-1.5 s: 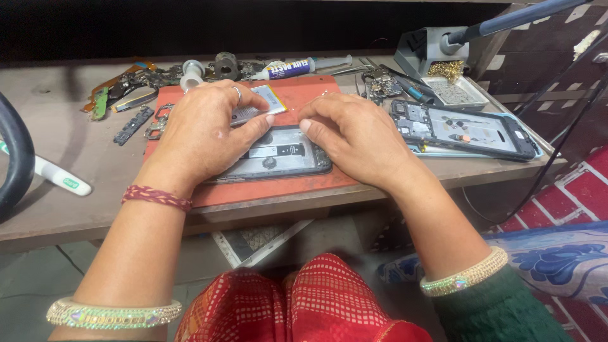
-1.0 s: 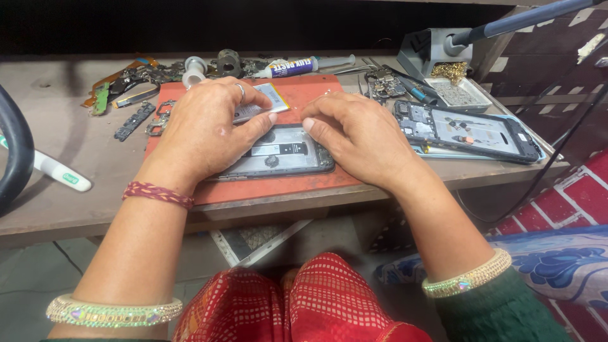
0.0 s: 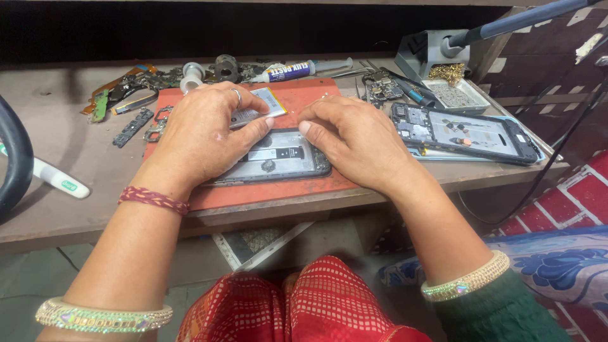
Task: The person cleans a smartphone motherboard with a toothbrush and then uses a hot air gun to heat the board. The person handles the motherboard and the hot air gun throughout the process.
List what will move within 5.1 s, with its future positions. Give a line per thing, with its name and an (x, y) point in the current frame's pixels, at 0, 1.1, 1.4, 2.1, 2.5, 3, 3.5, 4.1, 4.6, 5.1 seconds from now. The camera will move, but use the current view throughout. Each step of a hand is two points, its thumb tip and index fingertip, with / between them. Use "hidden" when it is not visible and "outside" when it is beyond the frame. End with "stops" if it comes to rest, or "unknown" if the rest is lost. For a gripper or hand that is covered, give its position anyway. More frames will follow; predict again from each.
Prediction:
left hand: (270, 125)/(262, 110) (268, 125)/(259, 114) (269, 127)/(260, 115) (258, 121)/(258, 101) (257, 112)/(254, 76) (253, 125)/(245, 50) (117, 32)/(192, 21) (35, 78)/(113, 36) (55, 77)/(121, 42) (76, 48)/(133, 41)
right hand: (303, 127)/(304, 121) (304, 126)/(303, 123) (308, 123)/(303, 120) (308, 125)/(303, 115) (300, 122)/(299, 115) (294, 118)/(298, 94) (367, 26)/(295, 50) (401, 72)/(322, 70) (410, 76)/(335, 70) (368, 60)/(328, 67)

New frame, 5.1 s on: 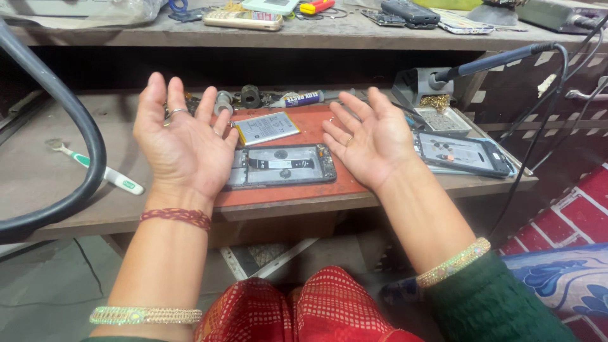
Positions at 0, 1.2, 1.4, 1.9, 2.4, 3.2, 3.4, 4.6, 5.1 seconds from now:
black smartphone chassis with flex cable: (274, 166) (274, 166) (274, 166) (274, 166) (270, 174) (273, 169) (273, 170) (290, 169) (287, 168)
left hand: (151, 80)/(181, 73) (286, 145)/(276, 119) (284, 131)/(277, 129) (277, 146)/(274, 119) (261, 171)/(257, 146) (259, 208)/(269, 146) (257, 209)/(271, 147) (277, 195)/(287, 137) (252, 137)/(262, 114)
right hand: (374, 88)/(338, 94) (312, 152)/(310, 117) (318, 153)/(310, 128) (313, 148)/(300, 134) (298, 176)/(291, 154) (318, 193)/(293, 145) (317, 191)/(289, 139) (316, 195)/(290, 137) (313, 186)/(287, 134)

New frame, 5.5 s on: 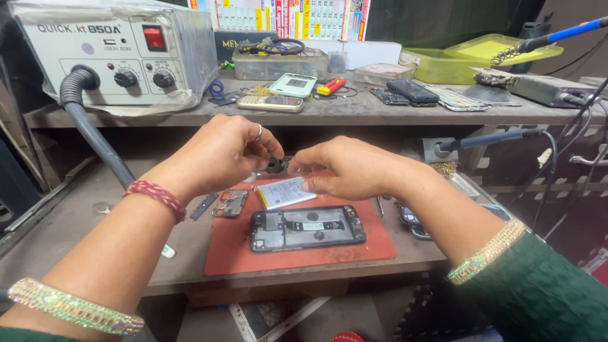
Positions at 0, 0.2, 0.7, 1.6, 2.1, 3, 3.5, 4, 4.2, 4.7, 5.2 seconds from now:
left hand: (260, 164)/(276, 156) (270, 173)/(267, 166) (272, 187)/(271, 182) (269, 248)/(279, 213) (270, 250)/(280, 195) (271, 204)/(282, 181) (274, 206)/(275, 187) (266, 201)/(272, 189) (258, 197)/(273, 192) (255, 205)/(263, 194) (254, 230)/(253, 210)
right hand: (309, 190)/(292, 172) (305, 187)/(298, 181) (313, 189)/(303, 183) (319, 246)/(300, 208) (320, 246)/(298, 198) (320, 247)/(294, 195) (312, 199)/(303, 191) (305, 202)/(305, 185) (302, 202)/(305, 184) (301, 202)/(305, 184) (312, 231)/(302, 204)

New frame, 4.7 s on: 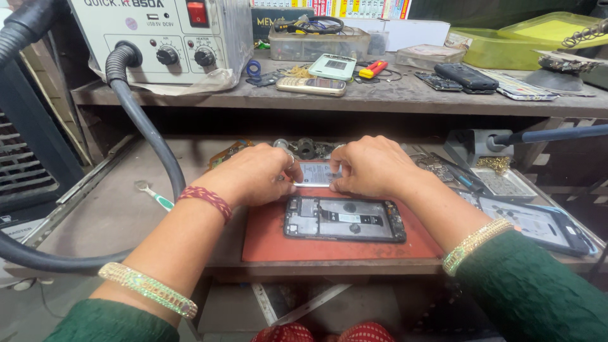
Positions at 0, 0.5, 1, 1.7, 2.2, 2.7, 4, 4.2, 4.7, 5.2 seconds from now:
left hand: (289, 191)/(297, 180) (288, 216)/(286, 196) (289, 230)/(289, 197) (303, 181)/(311, 154) (344, 113)/(341, 115) (305, 121)/(328, 118) (300, 134)/(310, 130) (277, 146)/(295, 145) (246, 196)/(250, 185) (196, 229)/(225, 215)
right hand: (336, 190)/(341, 172) (350, 223)/(338, 193) (357, 237)/(329, 182) (364, 193)/(346, 169) (405, 143)/(397, 139) (391, 139)/(383, 137) (389, 165)/(384, 159) (373, 175)/(367, 168) (339, 197)/(335, 189) (325, 200)/(322, 190)

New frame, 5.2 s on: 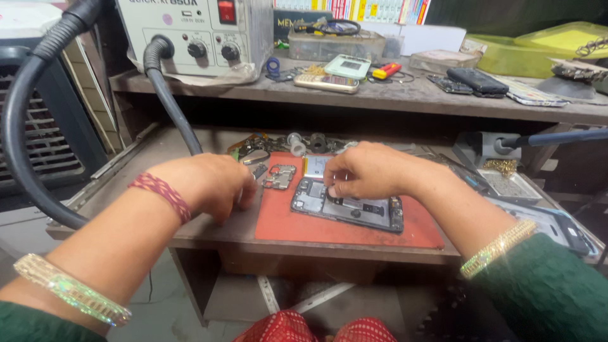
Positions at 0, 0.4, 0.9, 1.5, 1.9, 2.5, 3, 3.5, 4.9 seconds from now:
white and green toothbrush: (185, 181) (185, 179) (186, 176) (288, 164) (366, 155) (338, 178) (354, 170) (351, 171) (339, 186)
left hand: (215, 216)/(240, 206) (216, 204)/(231, 208) (265, 179)/(264, 185) (349, 135)/(364, 130) (347, 146)/(355, 138) (294, 186)/(303, 180) (295, 209)/(313, 165) (288, 216)/(317, 158) (287, 215)/(311, 163)
right hand: (335, 195)/(332, 186) (337, 192)/(333, 181) (340, 189)/(337, 178) (365, 110)/(347, 124) (364, 149)/(363, 132) (376, 173)/(357, 172) (372, 172)/(376, 168) (370, 170)/(363, 166) (354, 189)/(345, 178)

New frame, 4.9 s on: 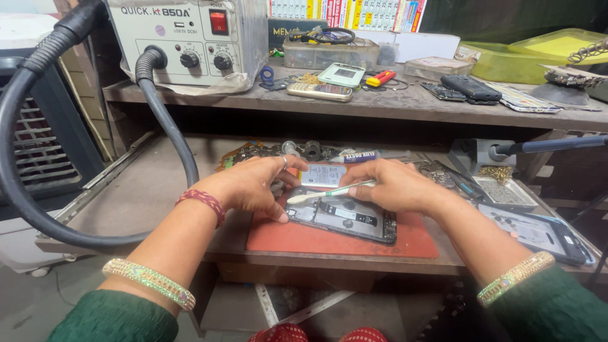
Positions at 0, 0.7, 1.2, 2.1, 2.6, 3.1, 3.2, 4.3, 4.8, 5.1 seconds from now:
white and green toothbrush: (334, 192) (345, 185) (345, 186) (337, 196) (339, 196) (346, 189) (347, 192) (360, 188) (374, 195) (374, 195)
left hand: (282, 223)/(306, 170) (279, 223)/(305, 172) (279, 223)/(303, 178) (279, 222)/(308, 167) (279, 223)/(308, 172) (274, 216)/(308, 163) (271, 204)/(302, 162) (273, 164)/(298, 160) (276, 156)/(288, 152) (248, 124)/(252, 119)
right hand: (349, 195)/(341, 184) (363, 187)/(356, 180) (367, 188)/(358, 183) (351, 198)/(347, 185) (351, 198)/(346, 188) (359, 191)/(359, 185) (358, 195)/(355, 184) (376, 190)/(375, 181) (339, 163)/(341, 160) (325, 147)/(330, 151)

